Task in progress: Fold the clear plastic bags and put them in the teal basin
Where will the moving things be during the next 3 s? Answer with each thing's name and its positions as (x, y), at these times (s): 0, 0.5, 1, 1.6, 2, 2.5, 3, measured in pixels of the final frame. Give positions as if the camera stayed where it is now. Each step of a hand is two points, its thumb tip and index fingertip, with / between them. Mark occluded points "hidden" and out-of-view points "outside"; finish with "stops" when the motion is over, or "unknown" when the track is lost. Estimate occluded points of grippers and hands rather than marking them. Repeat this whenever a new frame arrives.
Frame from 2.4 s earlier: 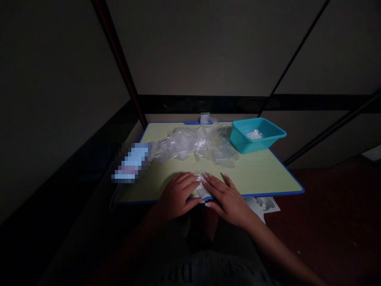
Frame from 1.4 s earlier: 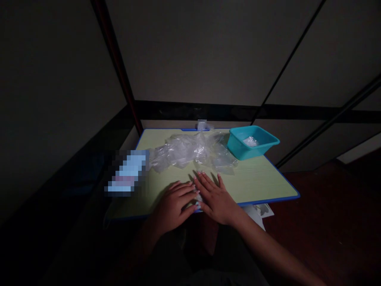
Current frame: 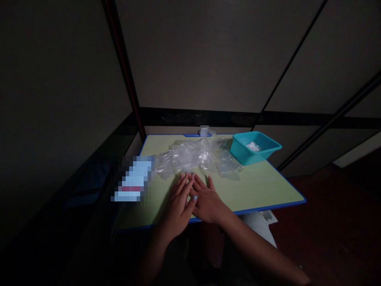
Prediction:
clear plastic bag: (192, 195) (201, 193) (201, 193) (201, 194) (202, 195) (229, 184) (237, 166)
left hand: (194, 197)/(195, 177) (206, 217)/(212, 203) (208, 217)/(212, 203) (205, 216)/(212, 203) (201, 199)/(205, 191) (230, 175)/(226, 165) (237, 153)/(229, 155)
right hand: (187, 205)/(183, 181) (217, 187)/(217, 185) (220, 177)/(215, 175) (211, 194)/(209, 197) (208, 192)/(207, 198) (237, 176)/(237, 180) (246, 158)/(244, 159)

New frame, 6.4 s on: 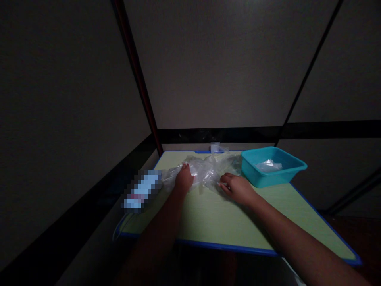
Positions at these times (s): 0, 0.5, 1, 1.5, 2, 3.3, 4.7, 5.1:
clear plastic bag: (202, 171) (203, 173) (207, 178) (233, 226) (214, 227) (206, 202) (207, 225) (203, 231)
left hand: (193, 176)/(190, 166) (188, 168)/(188, 169) (196, 182)/(199, 184) (236, 240)/(234, 225) (210, 212)/(208, 205) (190, 199)/(198, 186) (235, 261)/(224, 219) (188, 244)/(189, 234)
right hand: (221, 184)/(223, 186) (222, 186)/(224, 187) (220, 182)/(216, 181) (236, 224)/(233, 214) (213, 212)/(206, 209) (209, 200)/(207, 193) (226, 260)/(213, 224) (221, 255)/(213, 221)

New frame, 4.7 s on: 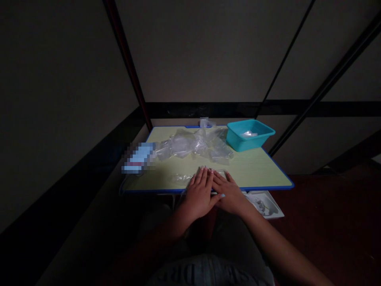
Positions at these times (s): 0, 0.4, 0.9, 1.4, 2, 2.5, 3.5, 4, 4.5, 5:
clear plastic bag: (199, 177) (197, 181) (195, 177) (194, 178) (198, 177) (195, 176) (204, 177) (206, 174) (209, 171) (200, 175)
left hand: (220, 195)/(213, 172) (186, 191)/(186, 184) (173, 173)/(176, 177) (230, 202)/(224, 175) (209, 187)/(204, 171) (184, 181)/(181, 166) (198, 199)/(201, 183) (197, 198)/(201, 185) (200, 199)/(204, 184) (202, 189)/(204, 176)
right hand: (213, 197)/(205, 176) (210, 194)/(204, 174) (208, 195)/(203, 172) (212, 189)/(207, 171) (208, 196)/(207, 170) (204, 195)/(208, 167) (223, 172)/(227, 165) (224, 173)/(228, 172) (225, 164)/(226, 156) (196, 160)/(190, 152)

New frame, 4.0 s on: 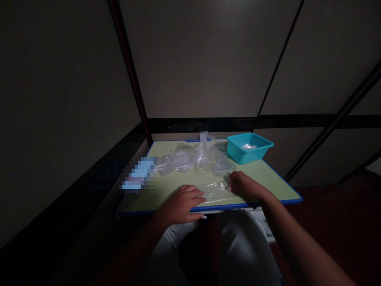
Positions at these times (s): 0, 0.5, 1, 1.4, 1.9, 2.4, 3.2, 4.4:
clear plastic bag: (211, 189) (215, 186) (206, 190) (196, 191) (198, 194) (201, 195) (191, 195) (200, 194)
left hand: (205, 218)/(208, 202) (207, 219)/(211, 200) (209, 206)/(210, 192) (180, 175)/(187, 178) (193, 194)/(191, 183) (200, 209)/(202, 190) (179, 211)/(179, 195) (201, 203)/(198, 184)
right hand: (230, 188)/(233, 187) (231, 177)/(230, 169) (200, 174)/(194, 166) (184, 183)/(184, 177) (213, 207)/(207, 186) (210, 213)/(201, 194) (209, 215)/(199, 203) (201, 205)/(202, 188)

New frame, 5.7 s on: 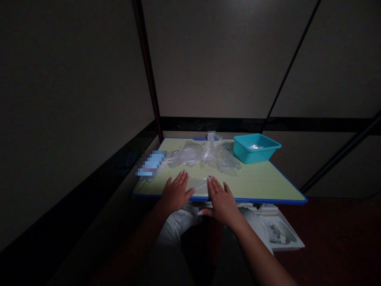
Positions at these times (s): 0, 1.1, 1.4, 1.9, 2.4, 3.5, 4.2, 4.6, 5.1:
clear plastic bag: (199, 186) (203, 184) (203, 184) (201, 184) (201, 182) (208, 182) stops
left hand: (193, 190)/(190, 176) (201, 201)/(201, 181) (202, 201)/(201, 181) (202, 199)/(201, 180) (193, 186)/(199, 179) (217, 203)/(205, 175) stops
right hand: (200, 210)/(207, 180) (214, 180)/(215, 175) (213, 187)/(213, 179) (205, 183)/(206, 184) (209, 187)/(202, 177) (215, 177)/(214, 172) stops

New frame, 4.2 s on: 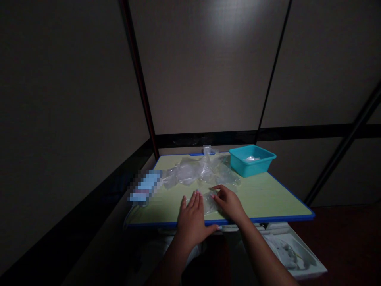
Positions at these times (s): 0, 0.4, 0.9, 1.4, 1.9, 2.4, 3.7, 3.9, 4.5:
clear plastic bag: (207, 203) (207, 203) (208, 203) (208, 202) (208, 202) (209, 200) (204, 204) (201, 202) (194, 208)
right hand: (213, 195)/(213, 190) (214, 196)/(213, 191) (214, 196)/(212, 189) (217, 196)/(213, 186) (217, 195)/(215, 188) (213, 192)/(210, 185) (206, 206)/(202, 191) (207, 208)/(202, 189) (201, 207)/(196, 192)

